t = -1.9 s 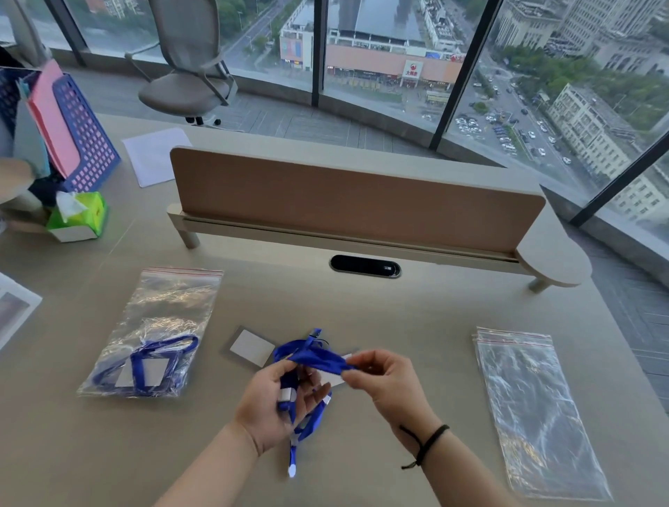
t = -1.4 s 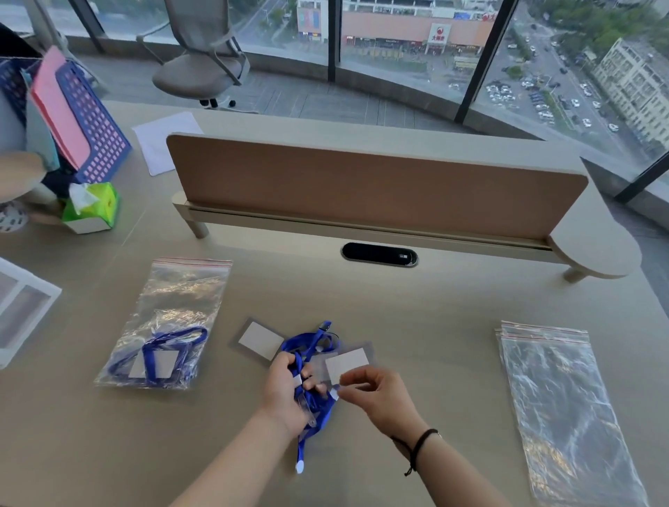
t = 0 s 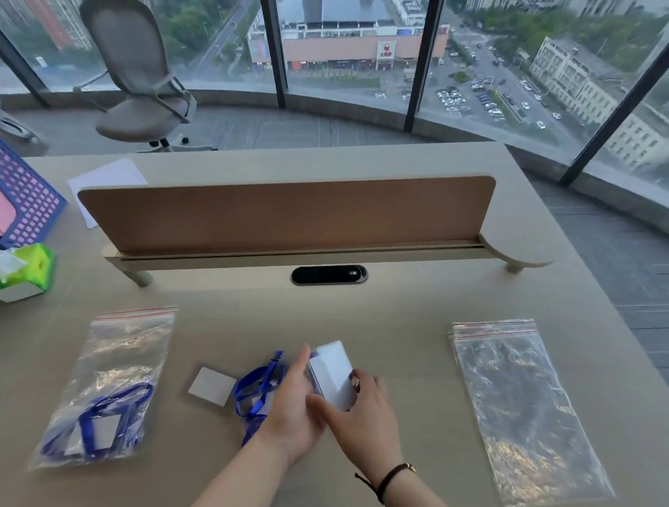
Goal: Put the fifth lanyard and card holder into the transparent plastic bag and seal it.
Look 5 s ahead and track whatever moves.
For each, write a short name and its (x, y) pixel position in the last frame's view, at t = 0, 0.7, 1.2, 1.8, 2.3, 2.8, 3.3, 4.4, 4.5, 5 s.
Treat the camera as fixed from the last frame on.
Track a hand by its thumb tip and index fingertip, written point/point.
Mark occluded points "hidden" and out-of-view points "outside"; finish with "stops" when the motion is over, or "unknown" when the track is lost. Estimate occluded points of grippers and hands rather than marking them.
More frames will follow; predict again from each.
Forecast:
blue lanyard with card holder: (330, 374) (455, 357) (472, 342) (456, 340) (425, 339) (351, 369) (271, 385) (299, 445) (312, 449) (315, 452)
transparent zip bag: (523, 408) (523, 408) (523, 408) (508, 409) (476, 399) (403, 419) (343, 426) (329, 454) (331, 461) (319, 442)
left hand: (310, 351)/(341, 360) (445, 357)/(451, 356) (470, 345)/(473, 336) (451, 346)/(453, 338) (423, 349)/(425, 338) (352, 381)/(362, 360) (277, 392)/(285, 370) (290, 431)/(319, 433) (291, 434)/(313, 439) (314, 403)/(316, 376)
right hand: (312, 396)/(345, 371) (455, 374)/(468, 353) (508, 344)/(510, 335) (503, 334)/(492, 334) (455, 359)/(456, 361) (382, 400)/(373, 415) (333, 412)/(322, 398) (311, 405)/(310, 371) (315, 407)/(311, 376) (327, 410)/(323, 401)

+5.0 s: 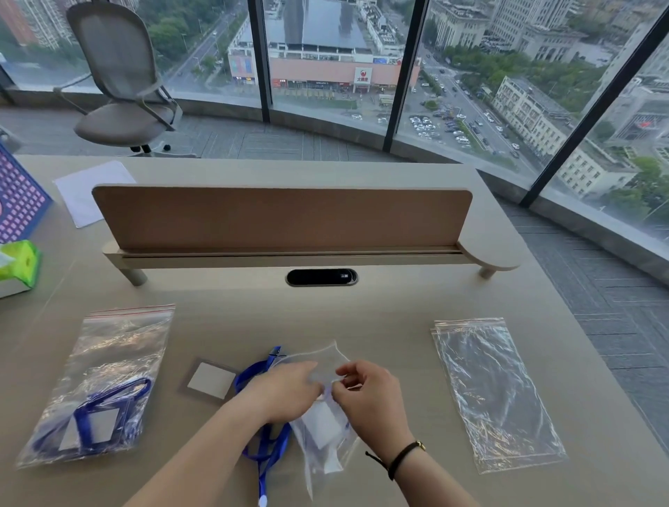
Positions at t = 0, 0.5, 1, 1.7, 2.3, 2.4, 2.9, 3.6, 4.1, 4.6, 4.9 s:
blue lanyard with card holder: (325, 423) (330, 423) (310, 416) (166, 398) outside outside (47, 417) (96, 391) stops
transparent zip bag: (326, 418) (328, 415) (315, 395) (166, 377) outside (5, 421) (74, 383) (109, 379) stops
left hand: (323, 381)/(321, 361) (300, 381)/(298, 385) (257, 366)/(262, 365) (74, 367)/(71, 358) outside outside (22, 319)/(23, 309) (90, 406)/(89, 380) (114, 412)/(94, 384) (121, 416)/(100, 386) (145, 386)/(134, 371)
right hand: (337, 385)/(333, 377) (340, 384)/(354, 366) (370, 354)/(374, 355) (227, 335)/(225, 334) (75, 379)/(73, 379) (78, 367)/(77, 367) (137, 311)/(128, 313) (156, 310)/(162, 294) (86, 400)/(94, 367) (90, 394)/(97, 361) (167, 381)/(176, 363)

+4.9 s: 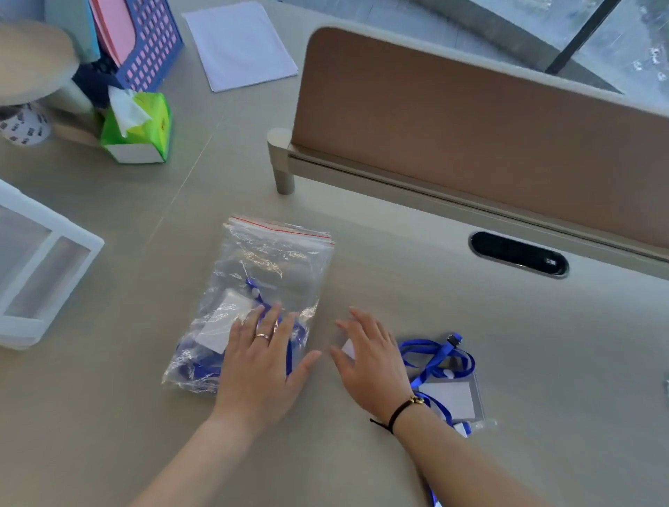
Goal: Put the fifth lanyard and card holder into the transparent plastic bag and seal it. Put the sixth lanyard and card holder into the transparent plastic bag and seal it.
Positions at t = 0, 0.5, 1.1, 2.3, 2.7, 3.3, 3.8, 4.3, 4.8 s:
blue lanyard with card holder: (444, 402) (444, 402) (434, 405) (620, 462) outside outside outside outside outside
left hand: (313, 351)/(290, 317) (427, 427)/(415, 396) (430, 417)/(415, 381) outside outside outside outside outside outside
right hand: (332, 346)/(337, 321) (458, 420)/(464, 384) (457, 421)/(458, 369) (626, 482)/(617, 468) outside/(657, 487) outside outside outside outside

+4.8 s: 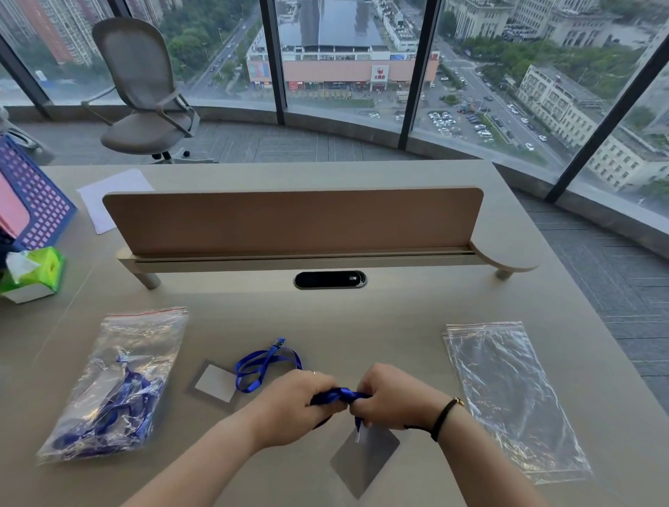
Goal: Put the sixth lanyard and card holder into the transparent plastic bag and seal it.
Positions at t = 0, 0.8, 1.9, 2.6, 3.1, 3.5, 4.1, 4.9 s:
blue lanyard with card holder: (355, 423) (365, 371) (437, 344) (452, 335) (446, 331) (437, 316) (308, 344) (224, 363)
transparent zip bag: (512, 399) (512, 399) (512, 399) (512, 399) (497, 395) (468, 382) (360, 389) (261, 420)
left hand: (344, 399)/(328, 409) (347, 342)/(345, 354) (446, 343)/(457, 337) (459, 333)/(456, 328) (454, 331)/(451, 325) (438, 319)/(450, 301) (308, 347)/(319, 323) (222, 378)/(235, 356)
right hand: (356, 402)/(366, 420) (413, 367)/(411, 367) (449, 365)/(461, 355) (503, 337)/(492, 315) (485, 326)/(484, 329) (448, 343)/(449, 346) (347, 382)/(337, 363) (269, 398)/(266, 342)

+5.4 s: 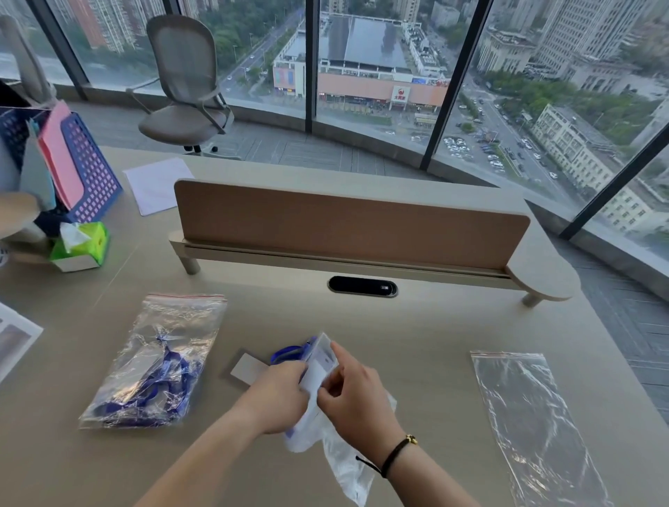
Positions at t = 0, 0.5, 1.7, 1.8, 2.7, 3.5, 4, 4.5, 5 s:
blue lanyard with card holder: (311, 376) (321, 393) (311, 398) (310, 399) (148, 392) (132, 387) (164, 384) stops
transparent zip bag: (334, 423) (340, 410) (307, 386) (303, 384) (131, 381) (145, 351) (168, 359) (173, 351) (173, 351)
left hand: (300, 388)/(298, 393) (333, 391)/(337, 398) (276, 369)/(281, 368) (262, 366)/(272, 362) (37, 364)/(36, 357) (107, 296)/(100, 281) (168, 365)/(161, 341) (185, 385)/(170, 353) (189, 386)/(172, 358)
right hand: (325, 386)/(326, 333) (336, 383)/(330, 344) (370, 366)/(377, 364) (366, 361)/(372, 365) (184, 364)/(186, 364) (197, 294)/(197, 295) (210, 296)/(210, 295) (146, 368)/(153, 343) (146, 365)/(159, 343)

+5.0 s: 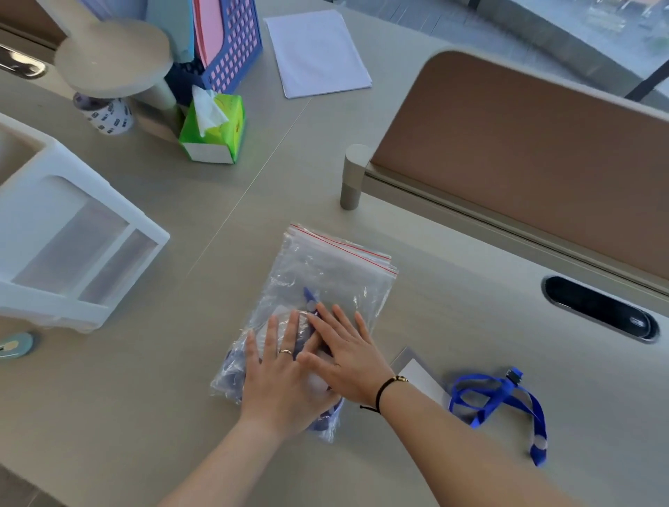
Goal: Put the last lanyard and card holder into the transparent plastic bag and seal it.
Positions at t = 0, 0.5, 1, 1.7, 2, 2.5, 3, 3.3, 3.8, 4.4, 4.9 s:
blue lanyard with card holder: (465, 395) (465, 395) (458, 401) (584, 498) outside outside outside outside outside outside outside
left hand: (344, 390)/(318, 332) (392, 381)/(376, 328) (425, 412)/(441, 361) (531, 489)/(535, 465) outside outside outside outside outside outside outside
right hand: (300, 351)/(308, 310) (493, 407)/(486, 372) (520, 424)/(506, 417) outside outside outside outside outside outside outside outside

